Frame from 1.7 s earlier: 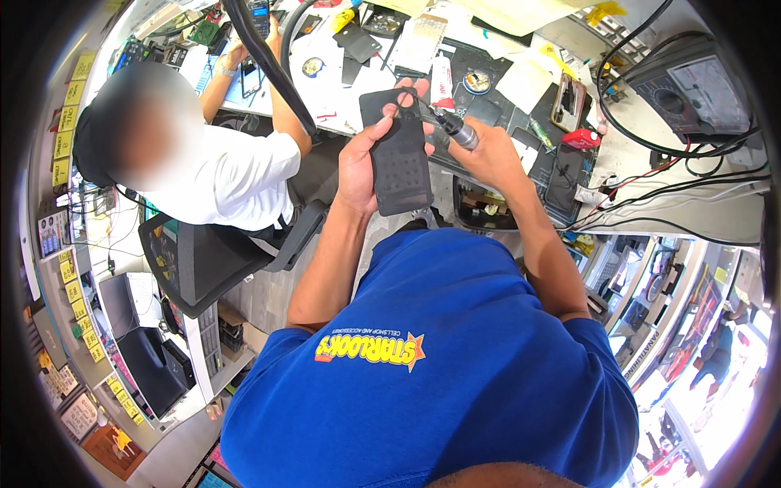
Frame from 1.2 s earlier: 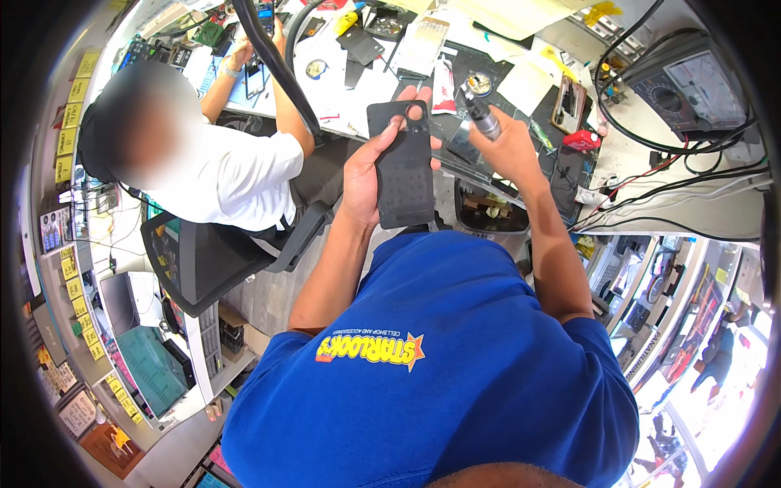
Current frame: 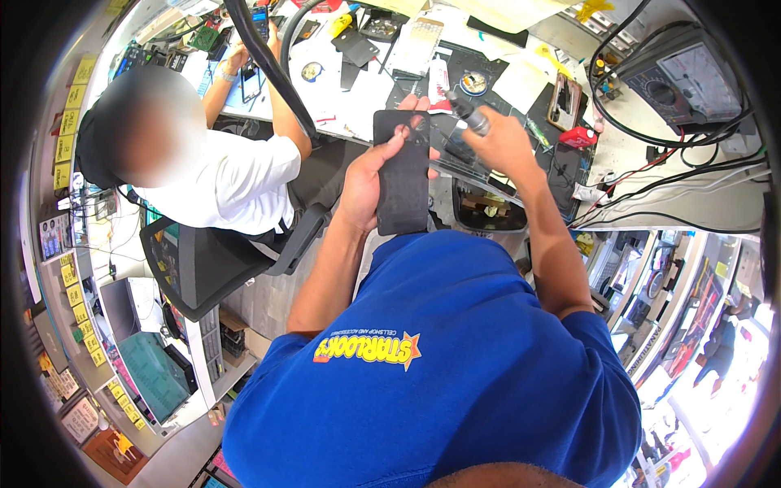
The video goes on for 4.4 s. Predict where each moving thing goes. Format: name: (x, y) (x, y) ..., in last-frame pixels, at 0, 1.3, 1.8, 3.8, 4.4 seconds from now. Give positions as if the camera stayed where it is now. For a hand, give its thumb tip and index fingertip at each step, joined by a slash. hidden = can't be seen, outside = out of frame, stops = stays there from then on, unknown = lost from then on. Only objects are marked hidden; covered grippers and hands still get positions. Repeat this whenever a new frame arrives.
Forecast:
black phone back cover: (402, 172) (400, 163) (366, 151) (410, 142) (418, 138)
grey and black rotary tool: (476, 121) (458, 128) (417, 118) (479, 153) (478, 150)
left hand: (402, 132)/(412, 101) (408, 131)/(410, 96) (370, 120)/(376, 109) (409, 121)/(424, 88) (415, 119)/(430, 89)
right hand: (466, 134)/(472, 123) (452, 142)/(456, 125) (426, 143)/(431, 121) (467, 163)/(476, 144) (465, 160)/(475, 141)

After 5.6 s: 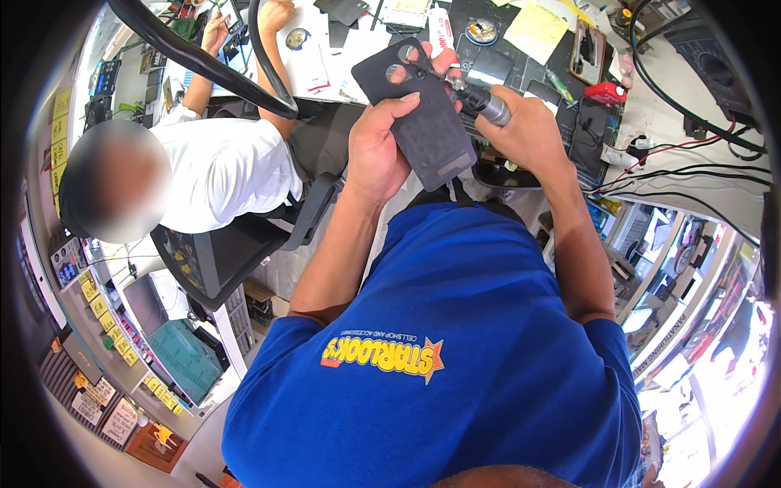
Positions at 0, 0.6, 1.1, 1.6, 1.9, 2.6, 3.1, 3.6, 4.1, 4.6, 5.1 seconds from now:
black phone back cover: (417, 112) (416, 114) (391, 119) (402, 141) (393, 90) (346, 89) (352, 43) (368, 39) (363, 44) (363, 55) (366, 58)
grey and black rotary tool: (491, 107) (482, 106) (497, 103) (484, 81) (494, 70) (486, 112) (477, 124) (479, 112) stops
left hand: (412, 96)/(426, 48) (409, 98)/(418, 52) (386, 100)/(408, 50) (406, 119)/(438, 107) (409, 116)/(421, 88) (368, 71)/(390, 47) (341, 30)/(409, 8) (389, 24)/(434, 16) (380, 30)/(425, 16) (374, 35)/(416, 15) (376, 39)/(421, 19)
right hand: (480, 122)/(486, 100) (470, 115)/(479, 106) (484, 117)/(489, 103) (451, 95)/(451, 100) (455, 87)/(454, 95) (455, 122)/(471, 122) (458, 131)/(473, 127) (465, 122)/(476, 117) (465, 125)/(475, 117) (469, 124)/(482, 118) (473, 125)/(486, 120)

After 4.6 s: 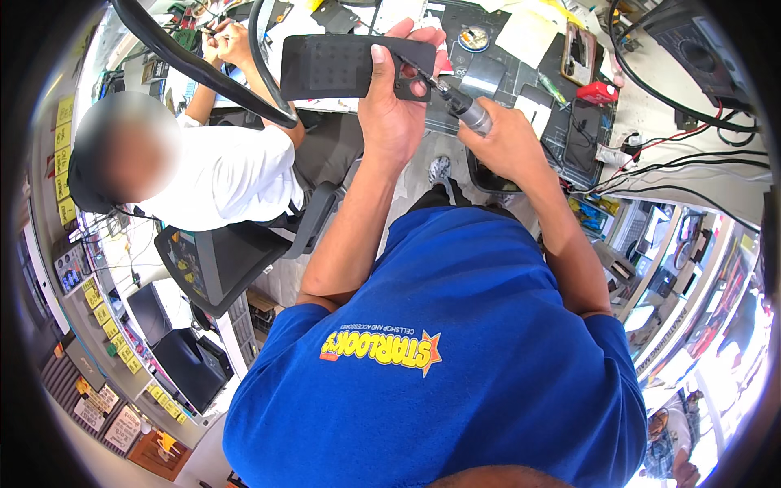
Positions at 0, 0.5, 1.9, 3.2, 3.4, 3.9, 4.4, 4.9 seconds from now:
grey and black rotary tool: (473, 116) (474, 117) (472, 123) (467, 110) (467, 109) (465, 110) (474, 113) (491, 88)
left hand: (367, 47)/(407, 26) (369, 50)/(411, 29) (356, 48)/(362, 9) (367, 39)/(392, 10) (357, 43)/(393, 10) (374, 39)/(407, 12) (361, 39)/(402, 14) (369, 36)/(422, 32)
right hand: (463, 129)/(476, 123) (466, 130)/(480, 125) (458, 136)/(467, 132) (445, 124)/(455, 132) (444, 123)/(453, 132) (451, 126)/(460, 123) (459, 127)/(465, 120) (483, 105)/(489, 91)

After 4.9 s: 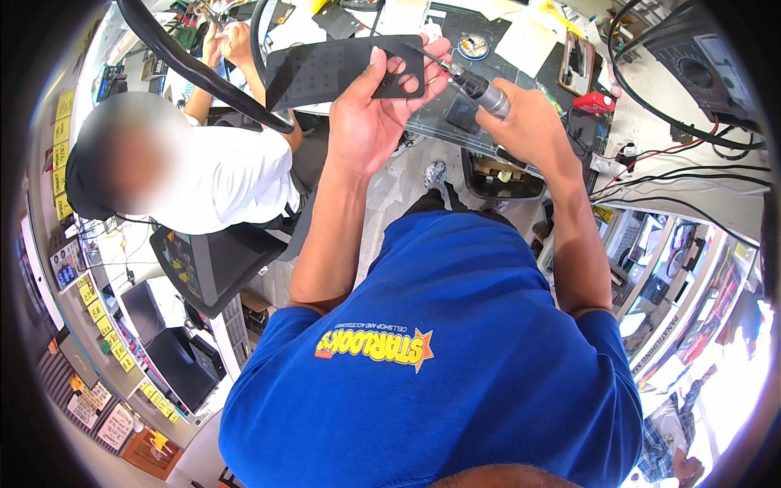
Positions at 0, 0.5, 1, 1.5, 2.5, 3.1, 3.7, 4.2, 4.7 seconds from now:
black phone back cover: (344, 70) (345, 65) (345, 64) (340, 67) (346, 88) (333, 75) (338, 70) (345, 72) (345, 78)
grey and black rotary tool: (489, 98) (488, 104) (488, 100) (485, 105) (449, 116) (462, 123) (465, 126) (474, 118) (470, 114)
left hand: (371, 44)/(424, 41) (377, 47)/(428, 54) (377, 49)/(423, 60) (369, 41)/(414, 35) (358, 50)/(360, 9) (383, 97)/(400, 40) (389, 96)/(421, 49) (395, 100)/(427, 48) (396, 104)/(423, 56)
right hand: (481, 114)/(487, 100) (484, 120)/(490, 102) (485, 115)/(490, 98) (475, 118)/(482, 114) (434, 131)/(439, 129) (450, 136)/(456, 127) (456, 141)/(461, 127) (456, 135)/(463, 131) (458, 128)/(468, 121)

